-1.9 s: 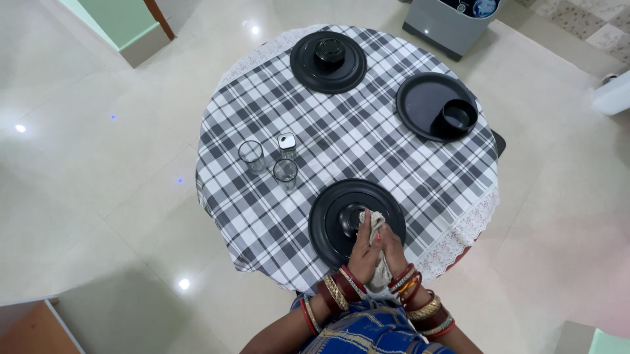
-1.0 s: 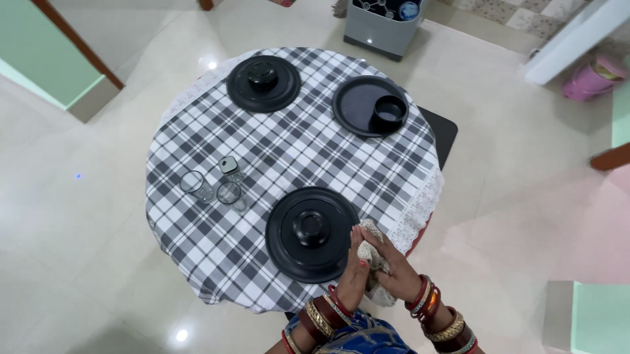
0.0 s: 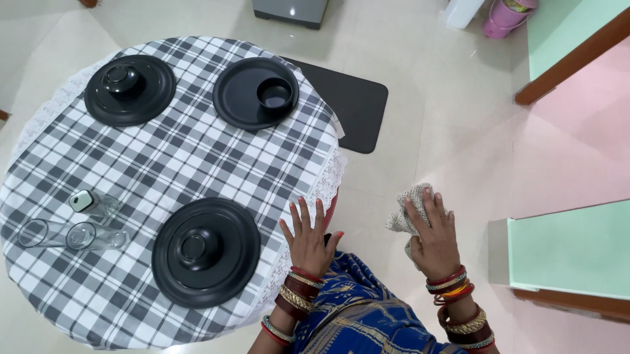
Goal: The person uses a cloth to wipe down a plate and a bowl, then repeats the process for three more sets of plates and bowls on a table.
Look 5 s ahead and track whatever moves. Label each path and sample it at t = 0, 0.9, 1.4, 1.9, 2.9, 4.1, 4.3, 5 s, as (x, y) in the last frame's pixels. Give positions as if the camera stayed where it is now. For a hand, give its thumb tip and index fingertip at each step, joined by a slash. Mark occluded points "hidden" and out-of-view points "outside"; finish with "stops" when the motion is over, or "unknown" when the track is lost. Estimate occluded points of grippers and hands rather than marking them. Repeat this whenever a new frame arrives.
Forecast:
beige woven cloth: (408, 210) (380, 53) outside outside outside outside outside outside
small black bowl: (275, 94) (275, 94) (275, 94) (275, 94) (234, 57) outside (216, 3) outside
left hand: (343, 232)/(318, 200) (354, 91)/(328, 74) (346, 47)/(318, 45) (276, 32)/(250, 36) (244, 34)/(226, 39) outside outside outside
right hand: (420, 234)/(406, 199) (396, 63)/(373, 42) (369, 5)/outside outside outside outside outside outside

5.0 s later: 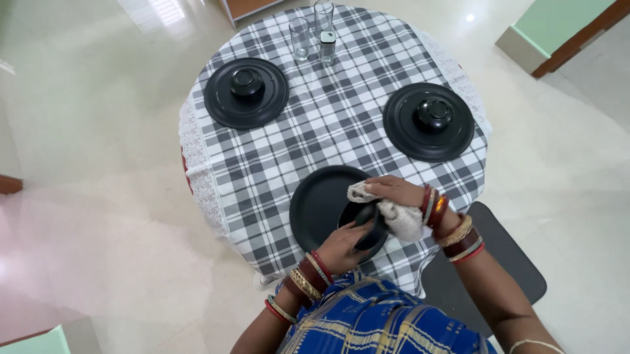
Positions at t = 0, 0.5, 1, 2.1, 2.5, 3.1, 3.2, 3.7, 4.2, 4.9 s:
beige woven cloth: (393, 211) (378, 221) (379, 221) (373, 238) (386, 258) (364, 220) (363, 220) (369, 230) (352, 207) (360, 216)
small black bowl: (361, 222) (355, 222) (350, 196) (362, 223) (370, 225) (355, 216) (354, 217) (353, 202) (339, 198) (349, 220)
left hand: (368, 254)/(379, 229) (364, 248)/(365, 238) (330, 198)/(329, 180) (359, 209)/(366, 194) (380, 264)/(375, 221) (354, 193)/(366, 191) (352, 192)/(362, 190) (357, 218)/(358, 174) (337, 180)/(341, 165) (346, 194)/(361, 195)
right hand: (368, 186)/(360, 186) (364, 196)/(359, 193) (379, 189)/(366, 191) (359, 242)/(358, 223) (375, 210)/(359, 204) (357, 228)/(355, 219) (355, 227)/(352, 218) (359, 192)/(356, 182) (342, 200)/(337, 188) (350, 231)/(352, 229)

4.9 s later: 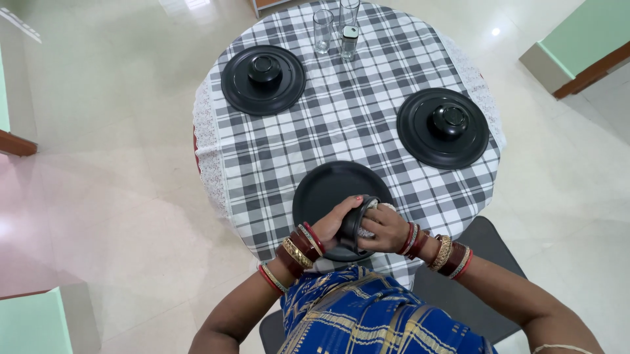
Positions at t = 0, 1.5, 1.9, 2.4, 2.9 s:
beige woven cloth: (369, 220) (344, 220) (352, 212) (396, 217) (406, 209)
small black bowl: (357, 223) (330, 212) (309, 202) (288, 189) (286, 186)
left hand: (357, 197)/(371, 200) (329, 193)/(332, 187) (289, 188)/(311, 186) (265, 191)/(270, 181) (271, 206)/(268, 199)
right hand: (357, 234)/(360, 233) (338, 209)/(330, 199) (340, 224)/(333, 209) (377, 226)/(375, 208) (391, 209)/(387, 197)

